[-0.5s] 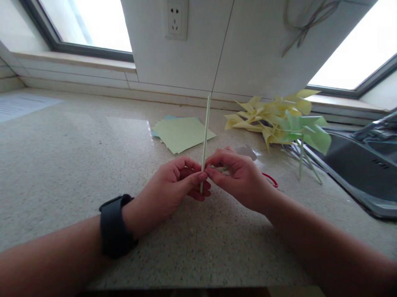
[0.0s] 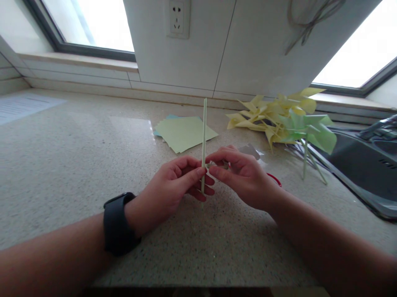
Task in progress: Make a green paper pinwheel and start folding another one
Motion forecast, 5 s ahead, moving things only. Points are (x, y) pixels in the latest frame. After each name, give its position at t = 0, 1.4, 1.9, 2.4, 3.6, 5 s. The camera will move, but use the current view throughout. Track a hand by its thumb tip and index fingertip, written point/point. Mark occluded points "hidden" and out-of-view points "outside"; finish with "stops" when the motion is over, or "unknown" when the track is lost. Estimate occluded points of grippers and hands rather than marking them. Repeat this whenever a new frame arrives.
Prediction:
rolled green paper stick: (204, 148) (208, 171) (211, 179) (215, 183) (216, 184) (207, 160)
small tape roll: (215, 166) (216, 188) (216, 207) (211, 217) (206, 219) (205, 197)
red-handled scissors: (273, 177) hidden (259, 182) (267, 188) (260, 221) (267, 189)
left hand: (211, 169)/(209, 173) (208, 178)/(206, 184) (213, 188)/(208, 194) (217, 196)/(211, 201) (218, 195)/(209, 200) (207, 171)/(204, 177)
right hand: (209, 170)/(205, 166) (220, 188)/(212, 172) (264, 191)/(265, 188) (275, 197)/(278, 196) (261, 232)/(285, 232) (261, 198)/(276, 197)

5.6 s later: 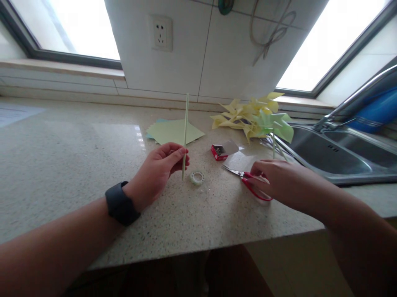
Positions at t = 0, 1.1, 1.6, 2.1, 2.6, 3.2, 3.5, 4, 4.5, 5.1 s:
rolled green paper stick: (185, 138) (184, 139) (187, 137) (190, 141) (190, 142) (192, 142) (193, 143) (192, 144) (195, 144) (197, 141)
small tape roll: (197, 177) (208, 152) hidden hidden hidden hidden hidden hidden hidden hidden
left hand: (189, 149)/(187, 154) (187, 150)/(186, 155) (191, 151)/(191, 156) (198, 161)/(195, 159) (196, 160)/(196, 162) (196, 159)/(199, 160) (196, 159)/(200, 160) (196, 159)/(198, 162) (196, 160)/(202, 163) (198, 164)/(202, 167)
right hand: (249, 178)/(255, 182) (214, 158)/(201, 150) (188, 147)/(189, 151) (191, 154)/(193, 155) (192, 154)/(193, 157) (191, 154)/(192, 156) (192, 154)/(192, 156) (192, 153)/(192, 156) (192, 154)/(194, 157) (191, 154)/(196, 157)

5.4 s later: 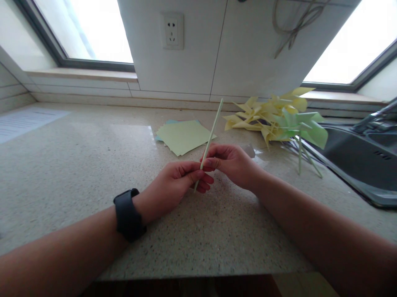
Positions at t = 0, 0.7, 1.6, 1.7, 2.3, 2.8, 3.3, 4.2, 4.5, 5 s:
rolled green paper stick: (208, 146) (208, 147) (209, 152) (209, 153) (209, 153) (216, 153) (212, 156) (203, 152) (201, 151) (197, 150)
left hand: (207, 172)/(213, 175) (208, 172)/(217, 173) (211, 174)/(215, 179) (211, 174)/(215, 178) (210, 171)/(215, 171) (209, 175)/(211, 179) (200, 176)/(196, 185) (185, 158)/(184, 158) (182, 156)/(180, 156) (176, 153)/(176, 153)
right hand: (202, 163)/(205, 166) (204, 162)/(207, 167) (204, 162)/(208, 170) (204, 162)/(208, 169) (204, 159)/(208, 166) (219, 141)/(219, 146) (235, 128)/(236, 121) (222, 152)/(220, 152) (221, 149)/(220, 149) (217, 147)/(215, 150)

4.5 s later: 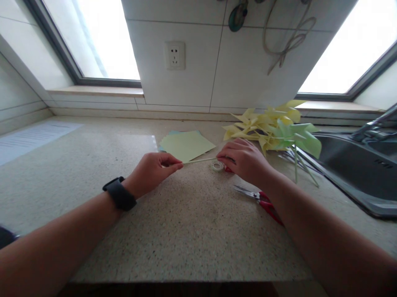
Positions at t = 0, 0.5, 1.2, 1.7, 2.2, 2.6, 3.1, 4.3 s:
rolled green paper stick: (200, 161) (196, 160) (186, 175) (196, 169) stops
left hand: (182, 166)/(181, 166) (177, 163)/(177, 163) (162, 142)/(171, 154) (163, 144)/(171, 156) (170, 152)/(175, 156) (171, 152)/(175, 151) (150, 140)/(158, 143) (154, 142)/(161, 146)
right hand: (218, 159)/(218, 159) (215, 158)/(214, 160) (213, 175)/(213, 176) (216, 168)/(215, 170) (215, 166)/(213, 167) (216, 165)/(214, 167) (219, 150)/(216, 146) unknown

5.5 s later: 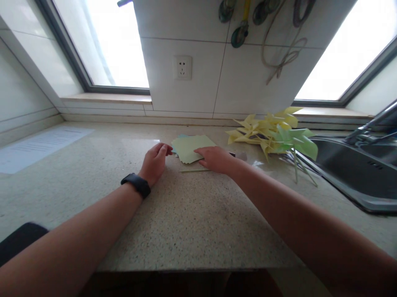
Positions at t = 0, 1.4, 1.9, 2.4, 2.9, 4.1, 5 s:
green square paper sheet: (194, 148) (216, 201) (220, 196) (221, 197) (214, 187) (227, 200) (222, 200)
left hand: (171, 145)/(172, 148) (195, 165)/(194, 176) (206, 170)/(198, 192) (213, 187)/(214, 184) (210, 174)/(215, 173) (219, 200)/(224, 199) (217, 189)/(215, 194)
right hand: (198, 161)/(196, 153) (246, 219)/(234, 219) (257, 214)/(247, 209) (242, 199)/(237, 196) (218, 170)/(215, 167) (223, 185)/(226, 191) (220, 187)/(225, 195)

